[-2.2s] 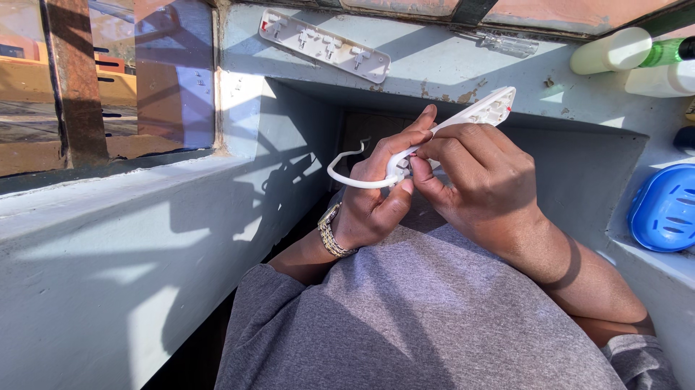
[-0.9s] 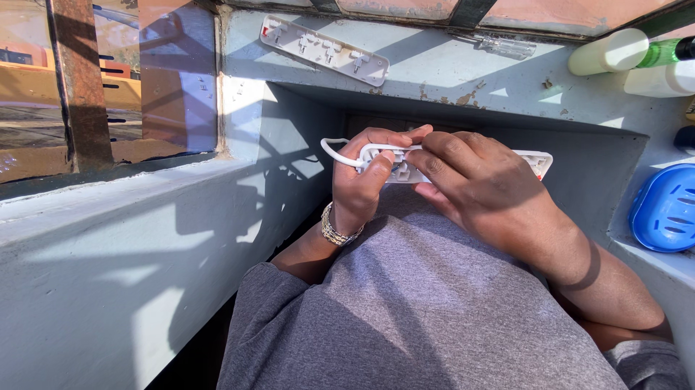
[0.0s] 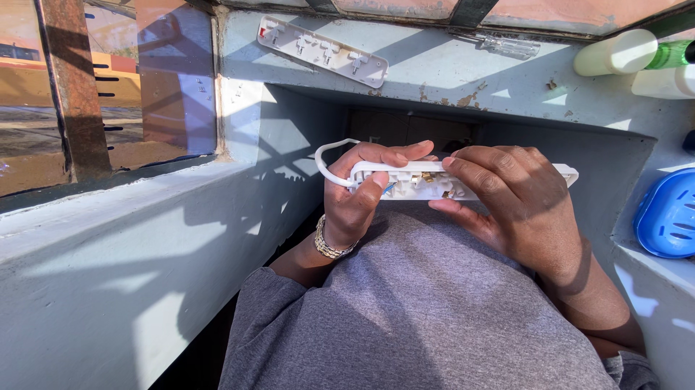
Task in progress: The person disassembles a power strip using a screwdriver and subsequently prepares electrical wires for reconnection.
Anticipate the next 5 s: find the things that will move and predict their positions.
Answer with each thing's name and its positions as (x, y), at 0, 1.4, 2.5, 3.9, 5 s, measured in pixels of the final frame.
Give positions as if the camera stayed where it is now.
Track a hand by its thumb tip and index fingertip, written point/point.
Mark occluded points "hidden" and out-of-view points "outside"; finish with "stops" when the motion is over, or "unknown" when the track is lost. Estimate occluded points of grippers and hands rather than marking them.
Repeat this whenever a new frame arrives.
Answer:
white power strip body with cord: (463, 180) (474, 180) (481, 184) (484, 181) (475, 175)
left hand: (381, 176)/(400, 161) (399, 187)/(422, 164) (402, 184)/(422, 168) (406, 186)/(429, 170) (399, 174)/(421, 155)
right hand: (434, 215)/(450, 165) (445, 196)/(454, 179) (446, 198)/(461, 189) (446, 186)/(470, 186) (440, 178)/(464, 155)

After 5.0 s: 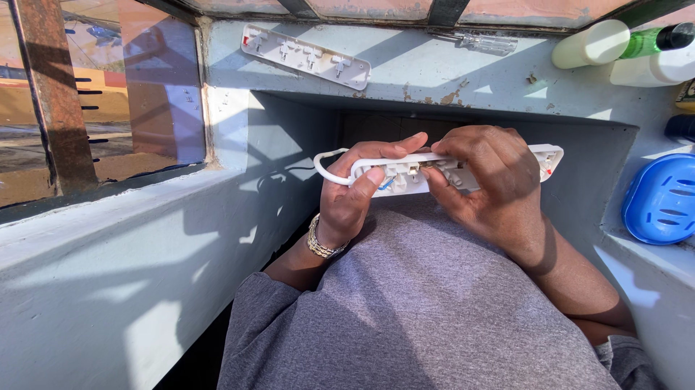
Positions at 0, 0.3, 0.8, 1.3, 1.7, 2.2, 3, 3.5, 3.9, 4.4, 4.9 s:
white power strip body with cord: (456, 171) (442, 136) (463, 91) (471, 90) (474, 86) (474, 86) (461, 85) (461, 85) (461, 85) (461, 85) hidden
left hand: (379, 173)/(400, 153) (370, 124)/(388, 109) (382, 97)/(391, 97) (402, 107)/(396, 108) (407, 115)/(396, 112) (421, 122)/(404, 72) (314, 188)/(314, 166) (319, 283)/(310, 268) (312, 342)/(306, 334) (295, 282)/(298, 278) (269, 260)/(254, 262)
right hand: (420, 175)/(441, 151) (432, 177)/(437, 111) (462, 111)/(465, 70) (473, 109)/(470, 65) (464, 107)/(460, 68) (448, 112)/(453, 64) (331, 199)/(328, 191) (342, 279)/(334, 277) (337, 337)/(324, 335) (312, 309)/(306, 302) (287, 282)/(282, 281)

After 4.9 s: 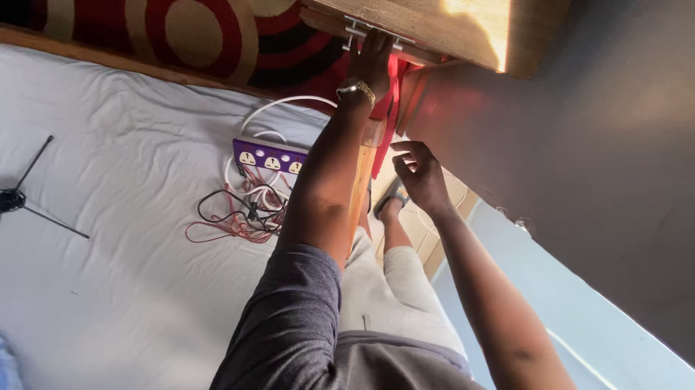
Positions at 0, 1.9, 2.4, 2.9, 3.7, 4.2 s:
wooden drawer: (369, 35) (365, 79) stops
left hand: (387, 66)/(390, 29) (339, 64)/(335, 53) (363, 70)/(362, 69) (365, 58)/(365, 54) (356, 37)/(347, 43) unknown
right hand: (398, 158)/(397, 145) (340, 173)/(336, 157) (415, 110)/(407, 109) (390, 171)/(382, 166) (377, 163)/(368, 157) (374, 67)/(372, 57)

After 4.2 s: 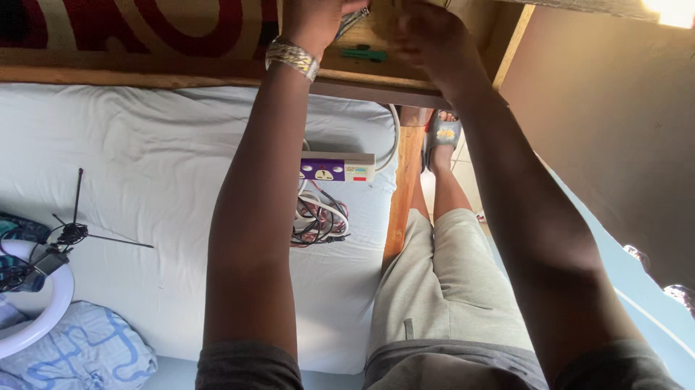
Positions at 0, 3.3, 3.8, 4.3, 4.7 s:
right hand: (410, 31)/(405, 12) (429, 182)/(417, 176) (430, 186)/(420, 181) (442, 183)/(431, 176) (440, 179)/(429, 172)

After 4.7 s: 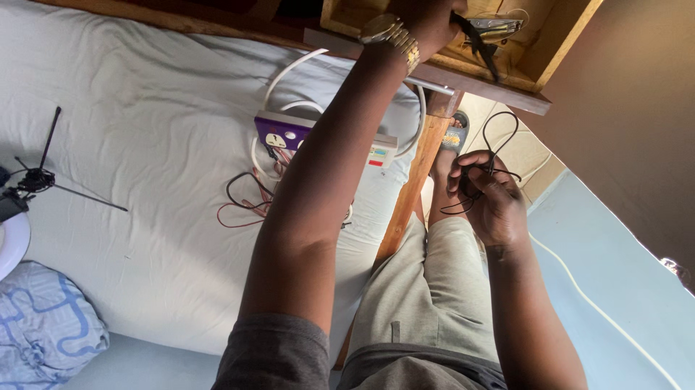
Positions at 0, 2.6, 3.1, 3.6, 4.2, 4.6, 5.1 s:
thin black cable: (482, 170) (423, 180) (437, 171) (434, 175) (438, 187) (497, 167) (510, 187)
left hand: (453, 26)/(461, 14) (452, 0)/outside (421, 13)/outside outside outside/(380, 5) (480, 166)/(488, 144) (443, 172)/(456, 156)
right hand: (474, 171)/(463, 161) (418, 176)/(404, 177) (430, 170)/(417, 168) (426, 173)/(413, 171) (426, 186)/(415, 180) (477, 159)/(479, 142) (533, 161)/(476, 152)

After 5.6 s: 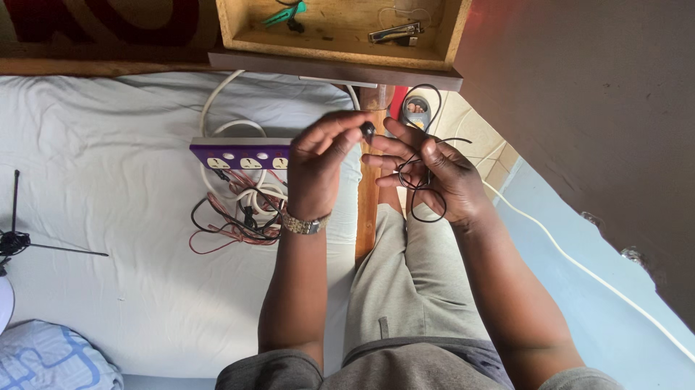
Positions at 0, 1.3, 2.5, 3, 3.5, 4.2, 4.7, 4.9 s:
thin black cable: (420, 163) outside outside outside outside outside outside outside
left hand: (356, 135)/(362, 120) outside outside outside outside outside outside outside
right hand: (431, 140)/(389, 123) outside outside outside outside outside outside outside

